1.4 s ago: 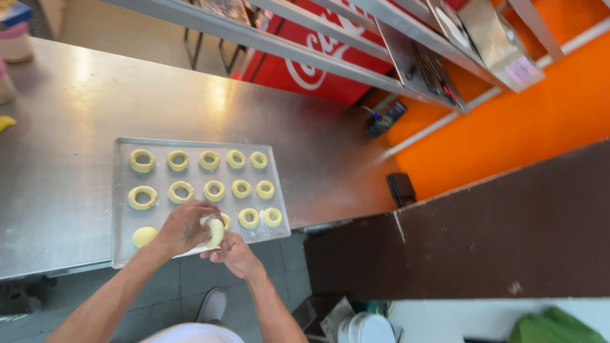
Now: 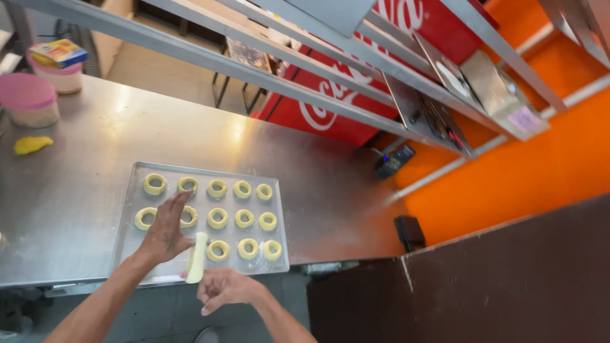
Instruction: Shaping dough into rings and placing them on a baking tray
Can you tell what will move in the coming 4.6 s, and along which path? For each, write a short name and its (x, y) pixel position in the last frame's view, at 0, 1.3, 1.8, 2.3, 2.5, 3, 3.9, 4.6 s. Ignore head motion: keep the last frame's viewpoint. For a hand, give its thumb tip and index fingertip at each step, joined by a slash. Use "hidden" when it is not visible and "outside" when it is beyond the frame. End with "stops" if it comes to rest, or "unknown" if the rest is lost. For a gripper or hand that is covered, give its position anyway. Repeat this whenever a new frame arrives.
pale yellow dough ring: (197, 257) (173, 255) (186, 259) (169, 257) (176, 243) (192, 252) (185, 250) (185, 250)
left hand: (198, 240)/(191, 193) (176, 240)/(152, 187) (178, 260)/(155, 205) (159, 250)/(165, 208) (172, 233)/(186, 226) (186, 249)/(202, 234) (129, 240)/(124, 226) (107, 280)/(106, 261)
right hand: (204, 311)/(181, 278) (172, 300)/(172, 288) (211, 294)/(207, 282) (180, 278)/(180, 270) (194, 280)/(206, 250) (256, 300)/(262, 290) (197, 284)/(195, 268) (142, 269)/(138, 256)

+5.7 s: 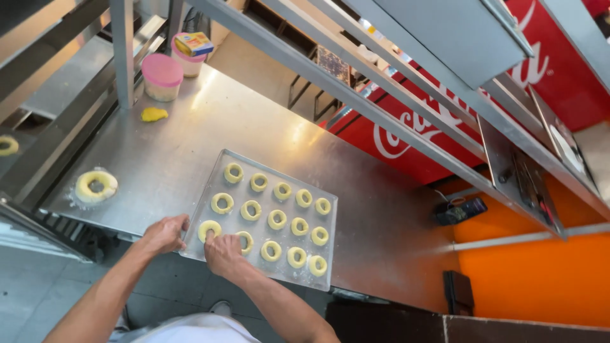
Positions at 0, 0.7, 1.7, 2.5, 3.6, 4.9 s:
pale yellow dough piece: (210, 232) (234, 246) (260, 257) (266, 263) (270, 276) (210, 245)
left hand: (182, 249)/(185, 230) (224, 250)/(235, 245) (254, 254)/(260, 249) (259, 260)/(264, 252) (259, 275)/(273, 262) (214, 240)/(220, 193)
right hand: (210, 247)/(212, 238) (240, 250)/(234, 230) (265, 269)/(258, 265) (276, 270)/(269, 251) (285, 287)/(286, 279) (201, 278)/(197, 244)

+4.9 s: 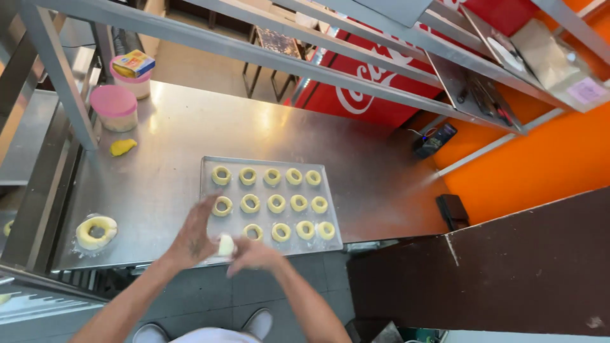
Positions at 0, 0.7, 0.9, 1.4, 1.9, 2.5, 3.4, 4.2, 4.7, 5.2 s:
pale yellow dough piece: (226, 246) (229, 245) (247, 236) (253, 256) (281, 247) (268, 236) (267, 238) (268, 240) (326, 241) (320, 241)
left hand: (228, 239)/(218, 197) (236, 230)/(205, 181) (241, 258)/(223, 209) (256, 240)/(220, 201) (275, 252)/(275, 227) (274, 237)/(272, 212) (261, 245)/(264, 213) (273, 235)/(273, 225) (314, 238)/(316, 226) (307, 238)/(308, 220)
right hand: (229, 275)/(214, 249) (247, 283)/(242, 278) (263, 238)/(256, 231) (280, 299)/(269, 287) (301, 272)/(297, 258) (287, 243)/(289, 239) (274, 240)/(275, 240) (310, 255)/(315, 266) (346, 247)/(345, 243) (332, 247)/(324, 240)

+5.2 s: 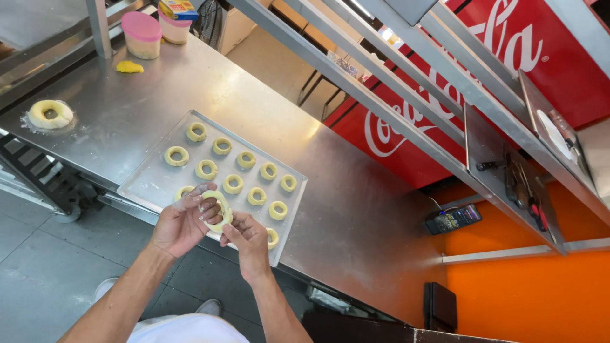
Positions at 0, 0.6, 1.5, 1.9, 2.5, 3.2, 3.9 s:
pale yellow dough piece: (215, 212) (184, 194) (152, 176) (144, 177) (148, 185) (146, 185) (142, 186)
left hand: (201, 199)/(215, 183) (165, 174)/(166, 163) (144, 185)/(152, 173) (136, 181)/(134, 163) (138, 187)/(137, 182) (137, 200)/(136, 195) (136, 184)/(138, 170)
right hand: (224, 225)/(225, 217) (225, 254)/(225, 252) (191, 251)/(194, 246) (157, 179)/(162, 172) (154, 179)/(155, 175) (153, 192)/(149, 189) (148, 187)/(149, 172)

